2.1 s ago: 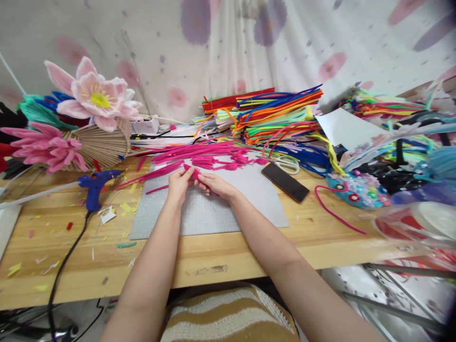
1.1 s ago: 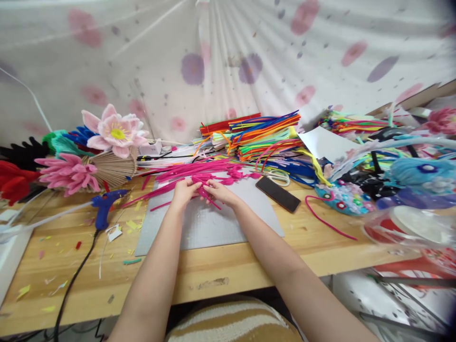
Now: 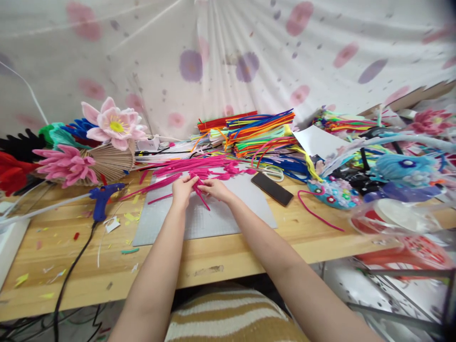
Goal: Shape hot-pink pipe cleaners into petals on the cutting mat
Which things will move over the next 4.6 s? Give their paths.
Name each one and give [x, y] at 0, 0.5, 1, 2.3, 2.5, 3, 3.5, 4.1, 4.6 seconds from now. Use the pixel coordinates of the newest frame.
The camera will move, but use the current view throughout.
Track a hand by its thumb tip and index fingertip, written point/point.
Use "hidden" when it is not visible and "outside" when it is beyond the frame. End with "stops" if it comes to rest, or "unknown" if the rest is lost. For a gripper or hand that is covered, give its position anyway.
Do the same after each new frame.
hot-pink pipe cleaner petal: [197, 187] [198, 187] [198, 181] [203, 183] stops
left hand: [201, 176]/[198, 177] [198, 177]/[197, 176] [197, 174]/[195, 173] [204, 179]/[205, 181] [205, 181]/[205, 182] [208, 185]/[208, 188] [208, 189]/[208, 189] [206, 186]/[194, 178] [207, 186]/[199, 185]
right hand: [197, 188]/[199, 191] [195, 191]/[197, 195] [195, 185]/[198, 192] [200, 188]/[204, 196] [208, 178]/[206, 179] [203, 183]/[205, 187] stops

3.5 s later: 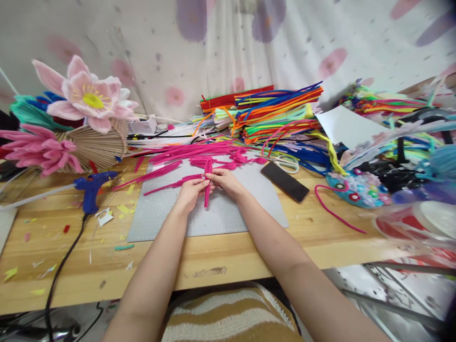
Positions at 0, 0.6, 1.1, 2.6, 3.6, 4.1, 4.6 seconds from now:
left hand: [210, 181]/[211, 180] [208, 177]/[194, 167] [209, 177]/[200, 176] [211, 179]/[206, 177] [210, 178]/[208, 181] stops

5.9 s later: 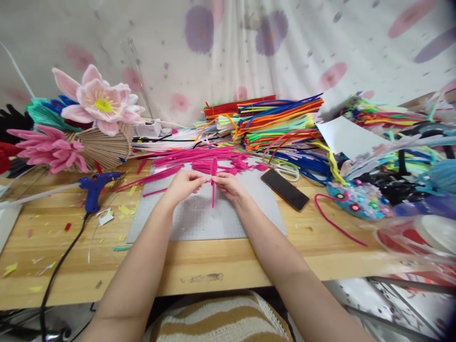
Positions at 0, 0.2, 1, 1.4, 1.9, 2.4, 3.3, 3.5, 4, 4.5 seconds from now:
hot-pink pipe cleaner petal: [214, 172] [218, 169] [212, 170] [213, 172] [213, 171] [212, 169] [205, 169] [198, 168] [200, 171] [205, 172]
left hand: [207, 177]/[207, 182] [204, 176]/[210, 179] [213, 185]/[210, 188] [215, 181]/[221, 183] [211, 178]/[212, 179] [212, 182]/[210, 184] [204, 182]/[204, 183] [201, 178]/[202, 179] [201, 179]/[202, 180] [209, 182]/[209, 182]
right hand: [211, 179]/[217, 181] [215, 174]/[218, 177] [210, 180]/[214, 182] [211, 179]/[215, 180] [210, 176]/[213, 177] [209, 176]/[214, 179] [200, 181]/[198, 183] [202, 179]/[200, 181] [204, 175]/[209, 180] [206, 179]/[208, 176]

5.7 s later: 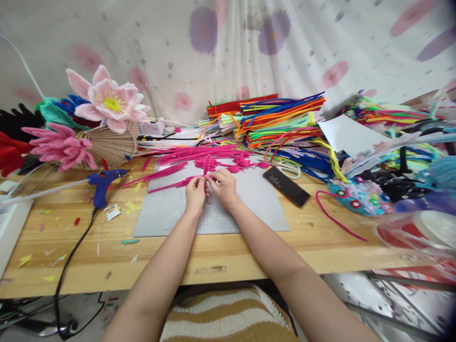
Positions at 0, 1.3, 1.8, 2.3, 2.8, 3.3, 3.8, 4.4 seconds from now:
left hand: [204, 177]/[206, 179] [207, 180]/[210, 180] [212, 180]/[213, 184] [214, 176]/[215, 181] [212, 179]/[212, 184] [213, 181]/[212, 185] [211, 176]/[214, 178] [206, 177]/[209, 182]
right hand: [207, 176]/[207, 180] [209, 173]/[211, 178] [208, 174]/[217, 177] [211, 171]/[211, 174] [203, 171]/[214, 173] [205, 172]/[216, 173] [209, 171]/[212, 174] [203, 168]/[211, 172]

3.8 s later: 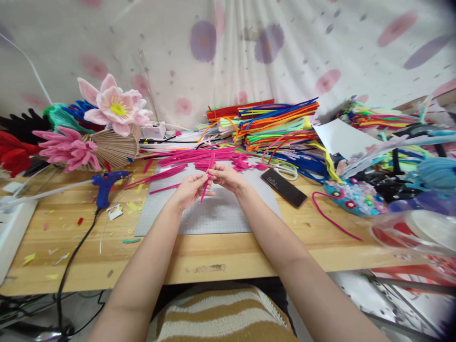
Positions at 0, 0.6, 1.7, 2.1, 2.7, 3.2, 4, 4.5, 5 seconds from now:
hot-pink pipe cleaner petal: [211, 167] [209, 165] [208, 163] [209, 164] [208, 162] [205, 162] [208, 162] stops
left hand: [211, 176]/[214, 179] [206, 178]/[209, 183] [204, 178]/[205, 182] [210, 175]/[212, 179] [211, 175]/[211, 178] [207, 178]/[208, 183] [211, 175]/[213, 179] [211, 174]/[211, 178] [213, 172]/[211, 175]

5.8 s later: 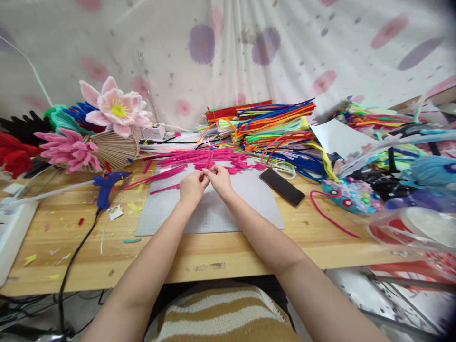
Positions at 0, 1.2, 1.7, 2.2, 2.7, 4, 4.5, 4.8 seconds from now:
hot-pink pipe cleaner petal: [209, 164] [208, 173] [202, 179] [202, 171] [199, 172] [208, 166] stops
left hand: [208, 176]/[208, 180] [210, 183]/[210, 186] [207, 184]/[210, 189] [209, 181]/[205, 177] [204, 173]/[200, 173] [209, 171]/[212, 169] stops
right hand: [203, 168]/[209, 174] [204, 176]/[208, 180] [199, 178]/[205, 185] [205, 172]/[205, 176] [204, 177]/[205, 178] [212, 171]/[212, 172] stops

